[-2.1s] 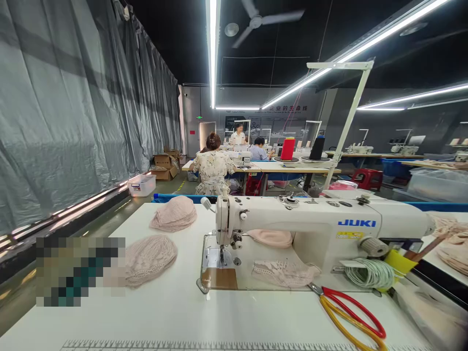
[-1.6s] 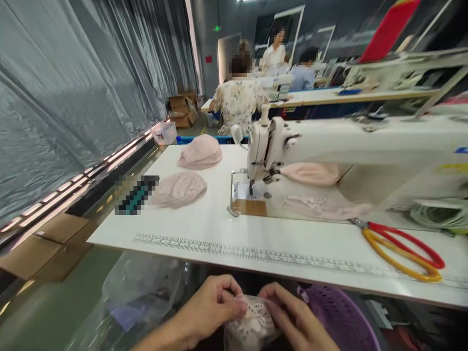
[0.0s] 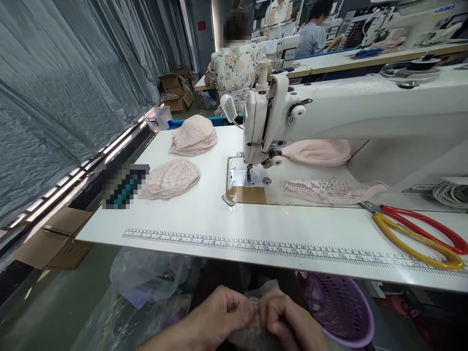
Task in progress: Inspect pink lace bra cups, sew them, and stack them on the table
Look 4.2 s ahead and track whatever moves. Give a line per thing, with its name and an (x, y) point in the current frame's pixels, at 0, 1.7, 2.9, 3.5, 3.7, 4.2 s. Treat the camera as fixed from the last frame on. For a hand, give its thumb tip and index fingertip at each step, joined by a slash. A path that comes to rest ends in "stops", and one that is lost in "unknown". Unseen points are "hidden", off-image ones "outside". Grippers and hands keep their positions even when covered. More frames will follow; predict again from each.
pink lace bra cup: (254, 322) (269, 328) (256, 335) (256, 340) (256, 340) outside
left hand: (258, 304)/(248, 330) (279, 339)/(271, 343) (261, 346)/(239, 339) (256, 319)/(233, 339) outside/(244, 347) outside
right hand: (272, 318)/(274, 333) (361, 322)/(341, 312) (269, 350)/outside outside outside outside

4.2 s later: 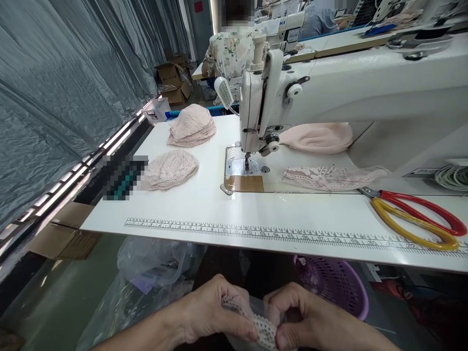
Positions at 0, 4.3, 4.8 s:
pink lace bra cup: (256, 326) (215, 185) (223, 210)
left hand: (265, 341)/(246, 331) (244, 190)/(242, 191) (227, 194)/(223, 201)

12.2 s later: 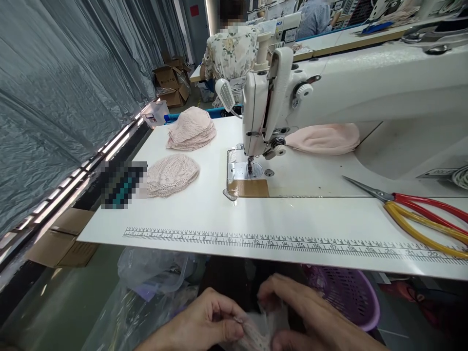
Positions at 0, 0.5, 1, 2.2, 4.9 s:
pink lace bra cup: (260, 331) (246, 324) (249, 333) (250, 337) (249, 333)
left hand: (251, 329)/(256, 331) (229, 312)/(232, 324) (244, 339)/(249, 338) (240, 345)/(241, 334) outside/(243, 335)
right hand: (276, 344)/(258, 306) outside/(263, 331) (259, 333)/(262, 341) outside/(271, 350) (247, 321)/(254, 335)

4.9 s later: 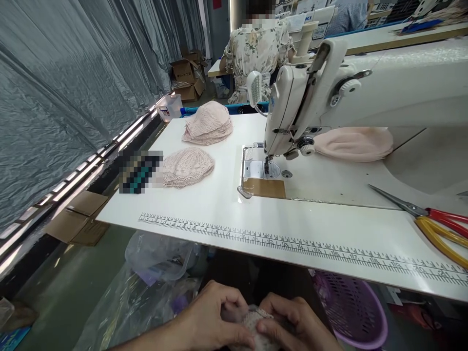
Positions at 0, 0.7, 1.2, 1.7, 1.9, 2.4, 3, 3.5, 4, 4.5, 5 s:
pink lace bra cup: (257, 330) (255, 331) (254, 334) (257, 335) (260, 334) (264, 335) (264, 335) (260, 343) (261, 340) (263, 340) (261, 343)
left hand: outside/(250, 330) (249, 330)/(254, 339) (251, 337)/(254, 343) (255, 350)/(253, 346) (255, 342)/(254, 344) (248, 346)/(251, 341) outside/(254, 339) outside/(257, 345) (247, 342)/(254, 337) outside/(254, 336) outside/(255, 344)

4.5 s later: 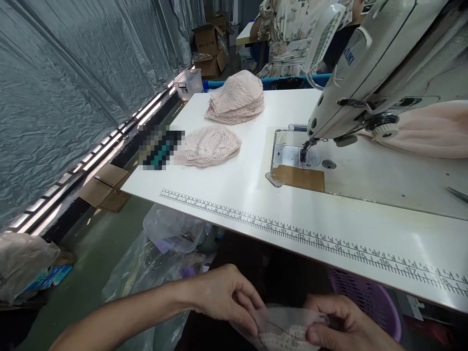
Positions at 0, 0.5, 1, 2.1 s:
left hand: (274, 347)/(273, 324) outside/(273, 331) outside/(273, 343) outside/(275, 338)
right hand: (299, 331)/(310, 342) (294, 342)/outside (287, 344)/outside outside/(289, 341)

